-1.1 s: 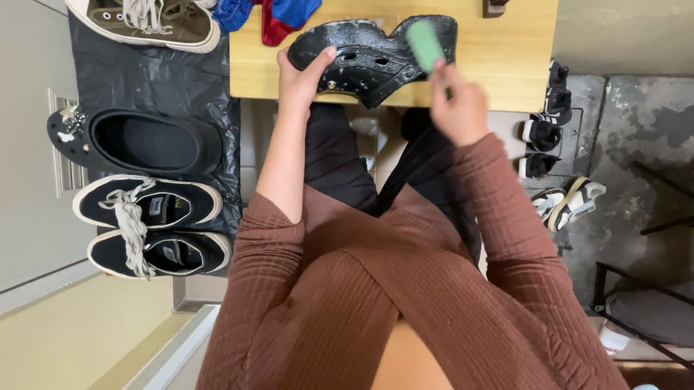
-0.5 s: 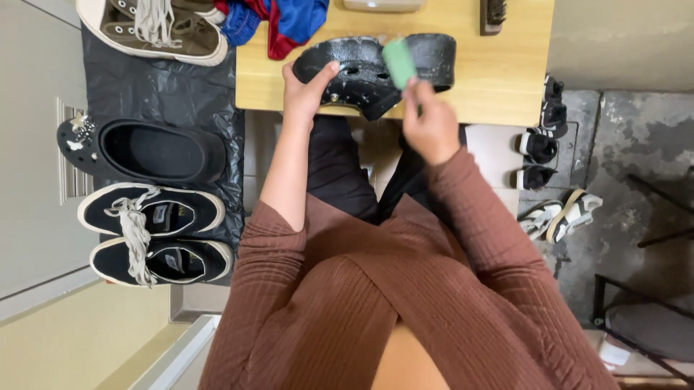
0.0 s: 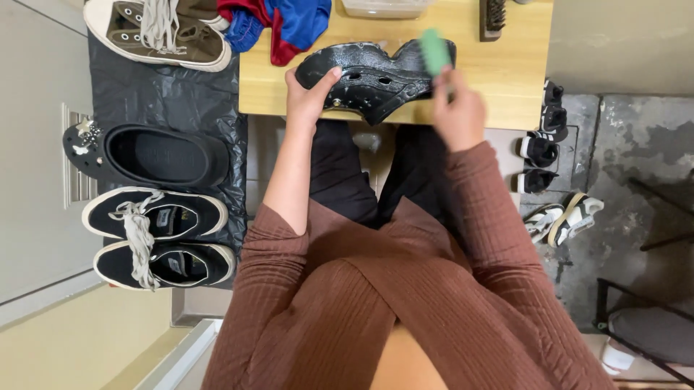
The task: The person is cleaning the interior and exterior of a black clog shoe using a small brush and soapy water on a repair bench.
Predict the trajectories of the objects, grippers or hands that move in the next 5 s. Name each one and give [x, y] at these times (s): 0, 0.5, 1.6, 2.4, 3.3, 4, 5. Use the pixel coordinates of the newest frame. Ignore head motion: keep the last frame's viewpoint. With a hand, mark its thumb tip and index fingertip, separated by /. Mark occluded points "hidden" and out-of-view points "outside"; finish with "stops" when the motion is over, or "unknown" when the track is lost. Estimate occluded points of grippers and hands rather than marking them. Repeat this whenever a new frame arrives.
black platform clog: [374, 78] [374, 79] [371, 73] [372, 77] [374, 76] [374, 74] [388, 60]
green scrub brush: [438, 61] [436, 56] [375, 49] [426, 71] [470, 75] [476, 66] [478, 16]
left hand: [337, 71]/[309, 68] [336, 70]/[309, 68] [332, 67]/[304, 65] [324, 61]/[306, 60] [323, 60]/[307, 61] [320, 107]/[289, 52] [325, 71]/[300, 47]
right hand: [439, 83]/[438, 77] [430, 84]/[435, 70] [368, 74]/[375, 67] [419, 99]/[426, 87] [469, 90]/[471, 87] [453, 91]/[475, 70] [465, 47]/[465, 39]

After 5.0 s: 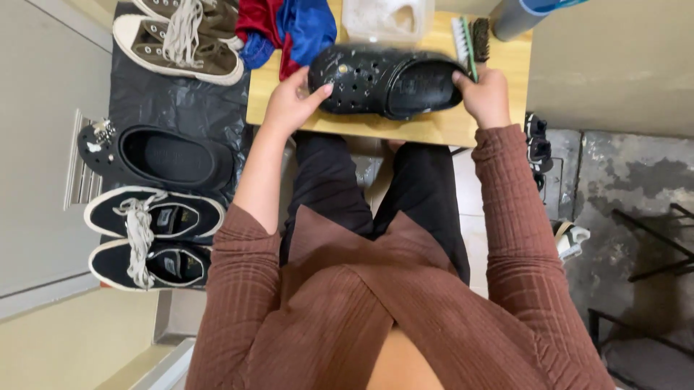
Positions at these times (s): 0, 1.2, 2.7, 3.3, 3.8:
black platform clog: [386, 82] [431, 39] [401, 31] [396, 36] [414, 55]
green scrub brush: [466, 49] outside outside outside [516, 11]
red and blue cloth: [286, 30] [276, 35] [322, 78] [320, 72] [294, 60]
left hand: [329, 87]/[308, 67] [280, 66]/[269, 47] [411, 129]/[346, 84] [419, 91]/[357, 80] [348, 77]/[325, 63]
right hand: [455, 75]/[456, 68] [513, 23]/[524, 43] [477, 13]/[481, 30] [468, 15]/[475, 34] [489, 43]/[492, 57]

